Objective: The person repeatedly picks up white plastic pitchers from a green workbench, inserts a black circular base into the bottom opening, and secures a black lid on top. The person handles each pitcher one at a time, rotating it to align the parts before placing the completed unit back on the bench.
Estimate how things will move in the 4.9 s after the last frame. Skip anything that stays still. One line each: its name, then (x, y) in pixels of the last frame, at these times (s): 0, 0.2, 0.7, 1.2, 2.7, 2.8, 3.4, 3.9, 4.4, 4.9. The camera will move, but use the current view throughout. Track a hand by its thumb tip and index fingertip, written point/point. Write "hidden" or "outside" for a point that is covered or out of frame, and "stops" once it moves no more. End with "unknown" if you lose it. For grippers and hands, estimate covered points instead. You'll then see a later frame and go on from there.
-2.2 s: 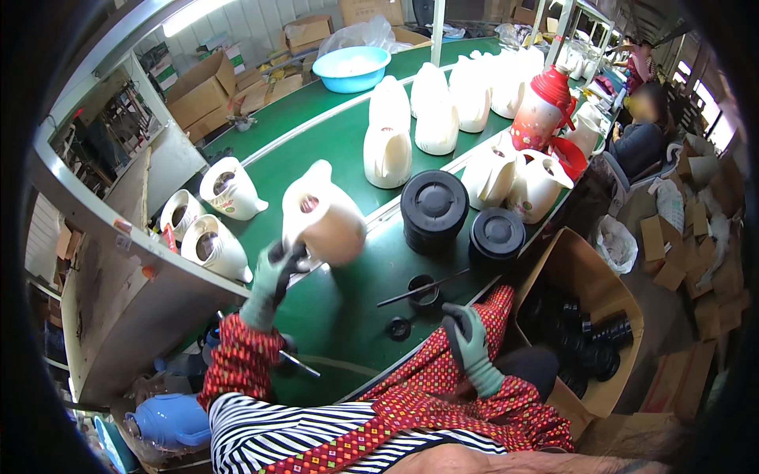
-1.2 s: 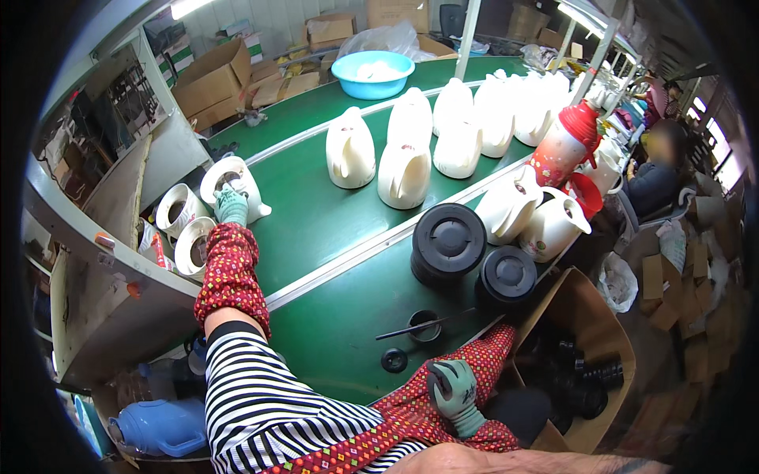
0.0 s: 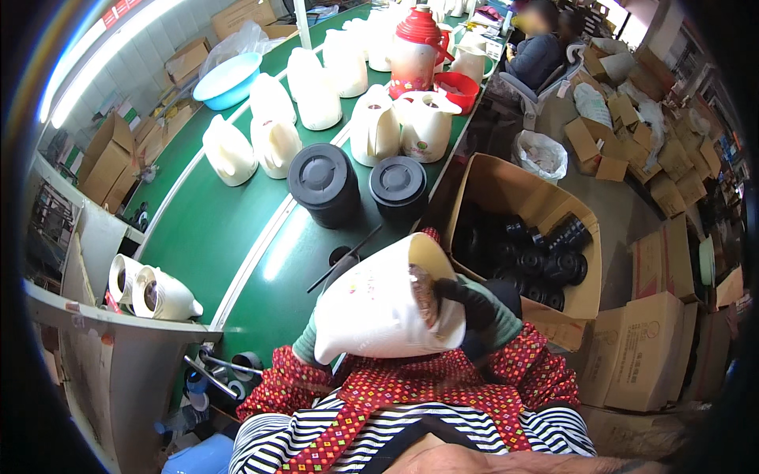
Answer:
white plastic pitcher: (389, 302) (355, 289) (337, 282) (386, 294) (428, 295) (432, 287) (426, 315) (443, 313) (446, 299) (473, 333)
black circular base: (397, 180) (397, 180) (399, 179) (440, 272) (504, 292) (497, 288) hidden hidden hidden (494, 286)
left hand: (355, 297)/(357, 266) (328, 291)/(339, 271) (309, 280)/(326, 265) (366, 283)/(381, 272) (384, 296)/(387, 270) (382, 279)/(381, 249) (401, 295)/(408, 236) (420, 350)/(446, 308) (420, 337)/(431, 300) (340, 296)/(327, 246)
right hand: (439, 285)/(417, 274) (401, 241)/(396, 225) (386, 197)/(394, 161) (434, 312)/(443, 243) (485, 323)/(494, 261) (490, 282)/(491, 239) (434, 358)/(429, 301) (450, 354)/(446, 313) (480, 318)/(503, 272) (487, 297)/(497, 288)

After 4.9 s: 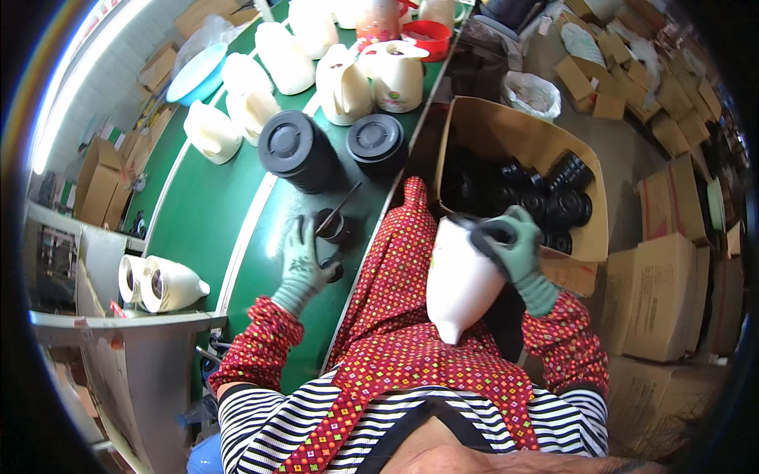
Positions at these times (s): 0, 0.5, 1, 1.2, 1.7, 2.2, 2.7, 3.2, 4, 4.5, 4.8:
white plastic pitcher: (464, 280) (453, 268) (472, 266) (466, 265) (452, 264) (452, 264) (452, 264) (446, 269) (229, 200) (225, 165) (230, 158)
white plastic pitcher: (172, 286) (172, 286) (172, 286) (172, 286) (172, 286) (172, 286) (172, 286) (172, 286) (172, 286) (172, 286) (168, 271)
black circular base: (480, 226) (452, 232) (477, 247) (424, 229) (436, 231) (450, 234) (450, 234) (452, 224) hidden hidden hidden
metal socket wrench with rod handle: (332, 224) (370, 204) (435, 188) (467, 180) (462, 196) (456, 209) (451, 206) (327, 225) stops
left hand: (331, 261)/(308, 212) (342, 227)/(345, 203) (476, 199)/(491, 172) (544, 236)/(543, 223) (524, 225)/(517, 183) (432, 201)/(435, 201) (431, 186)/(430, 185) (315, 246)/(309, 242) (225, 230)/(228, 226) (235, 186)/(210, 186) (193, 258)/(162, 269)
right hand: (476, 240)/(486, 229) (469, 245)/(459, 214) (445, 186)/(445, 193) (439, 191)/(443, 210) (440, 211)/(430, 196) (476, 234)/(472, 194) (477, 228)/(474, 186) (459, 250)/(471, 225) (369, 244)/(364, 226) (374, 261)/(366, 245) (369, 263)/(363, 248)

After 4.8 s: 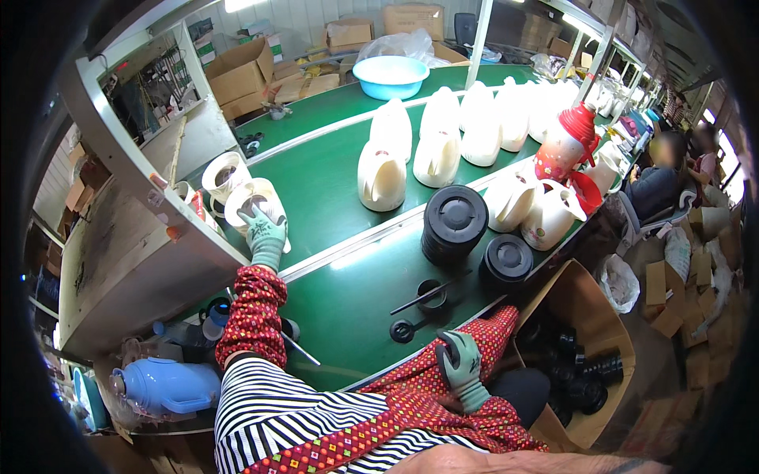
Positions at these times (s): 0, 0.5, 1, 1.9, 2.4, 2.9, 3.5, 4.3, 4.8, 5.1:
white plastic pitcher: (256, 210) (347, 249) (487, 348) (416, 318) (463, 338) (513, 377) (520, 417) (485, 421) (468, 422) (479, 423)
black circular base: (508, 257) (508, 257) (508, 257) (503, 254) (514, 338) (555, 378) (550, 414) outside (508, 427) (516, 427)
left hand: (284, 219)/(249, 201) (337, 284)/(329, 266) (413, 302)/(413, 254) (405, 315)/(415, 293) (452, 332)/(468, 316) (462, 311)/(481, 289) (488, 339)/(515, 325) unknown
right hand: (437, 349)/(442, 334) (445, 309)/(460, 272) (534, 363)/(521, 346) (486, 264)/(504, 234) (499, 369)/(531, 313) (562, 390)/(580, 341) (537, 424)/(584, 384) outside/(546, 464) (528, 435)/(538, 402) (531, 428)/(539, 393)

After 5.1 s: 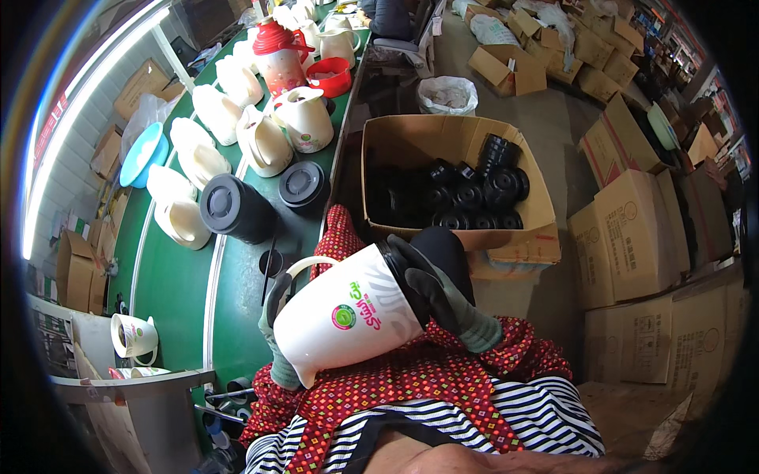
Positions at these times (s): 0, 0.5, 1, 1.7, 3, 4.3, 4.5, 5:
white plastic pitcher: (346, 313) (352, 303) (344, 302) (353, 297) (352, 323) (337, 300) (351, 293) (330, 314)
black circular base: (404, 282) (405, 272) (413, 282) (418, 274) (411, 300) (403, 285) (428, 271) (391, 304)
right hand: (406, 273)/(393, 241) (414, 294)/(408, 224) (406, 323)/(400, 243) (417, 291)/(415, 226) (413, 290)/(407, 247) (406, 323)/(392, 241) (411, 276)/(387, 243) (414, 365)/(364, 312)

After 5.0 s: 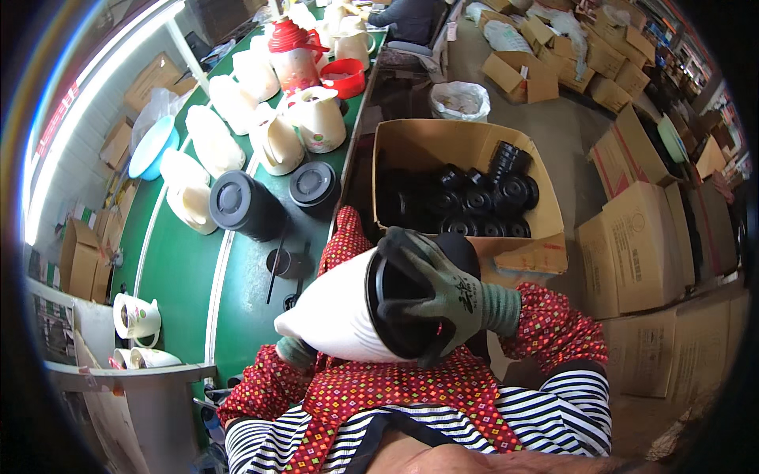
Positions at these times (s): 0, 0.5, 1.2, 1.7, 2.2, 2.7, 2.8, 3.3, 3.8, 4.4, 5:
white plastic pitcher: (340, 312) (363, 293) (333, 291) (335, 287) (330, 275) (397, 277) (388, 288) (376, 237) (407, 232) (405, 242) (405, 242)
black circular base: (403, 303) (439, 279) hidden hidden hidden (410, 227) (386, 246) (373, 213) (402, 226) (410, 223) (410, 223)
metal socket wrench with rod handle: (281, 262) (281, 262) (281, 262) (281, 262) (281, 262) (281, 262) (281, 263) (309, 232) hidden hidden (377, 234)
left hand: (352, 303)/(364, 283) (339, 284)/(345, 265) (318, 276)/(311, 232) (338, 333)/(344, 284) (344, 317)/(329, 278) (287, 287)/(262, 252) (282, 287)/(260, 249) (300, 258)/(296, 233) (400, 204)/(419, 185) (393, 226)/(398, 177) (366, 217)/(370, 210)
right hand: (422, 366)/(377, 310) (425, 312)/(420, 252) (369, 317)/(350, 258) (379, 324)/(343, 290) (386, 285)/(384, 228) (408, 241)/(417, 228) (383, 260)/(390, 242) (394, 225)/(376, 213) (377, 202)/(376, 205) (384, 213)/(377, 214) (391, 236)/(388, 203)

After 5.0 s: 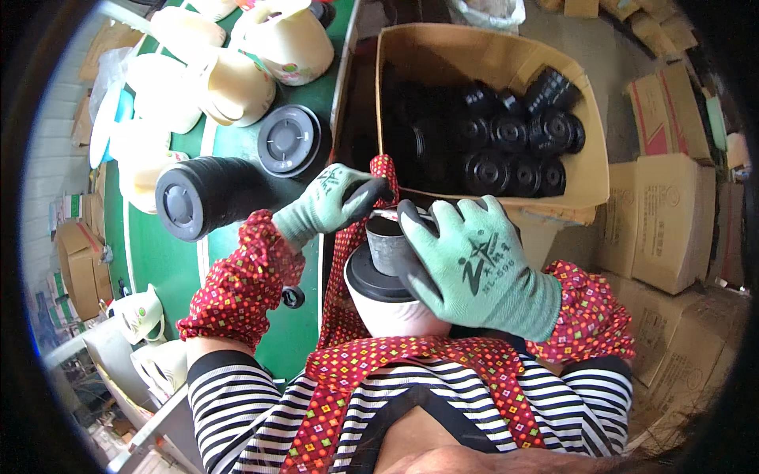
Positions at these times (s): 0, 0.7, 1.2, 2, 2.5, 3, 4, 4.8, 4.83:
white plastic pitcher: (397, 310) (386, 281) (172, 300) (134, 199) stops
white plastic pitcher: (139, 316) (139, 316) (139, 316) (134, 307) (152, 280) (240, 301) (272, 289) (314, 317) (317, 319)
black circular base: (379, 278) (458, 223) hidden hidden hidden hidden hidden hidden hidden
black circular base: (288, 140) (288, 140) (288, 140) (288, 140) (288, 140) (288, 140) (290, 134) (350, 342) (358, 347)
metal socket wrench with rod handle: (390, 242) (265, 254) stops
left hand: (373, 199)/(378, 184) (285, 275)/(244, 253) (192, 337)/(192, 324) (136, 263)/(117, 292) (157, 289)/(148, 294) (270, 370)/(248, 361) (244, 304)/(245, 274) (305, 314)/(303, 270) (307, 316)/(304, 271)
right hand: (415, 268)/(410, 208) (457, 220)/(439, 210) (294, 268)/(286, 248) (322, 293)/(303, 277) (294, 284)/(277, 253) (255, 289)/(255, 266) (296, 164)/(278, 117) (377, 370)/(350, 263) (382, 372)/(357, 266)

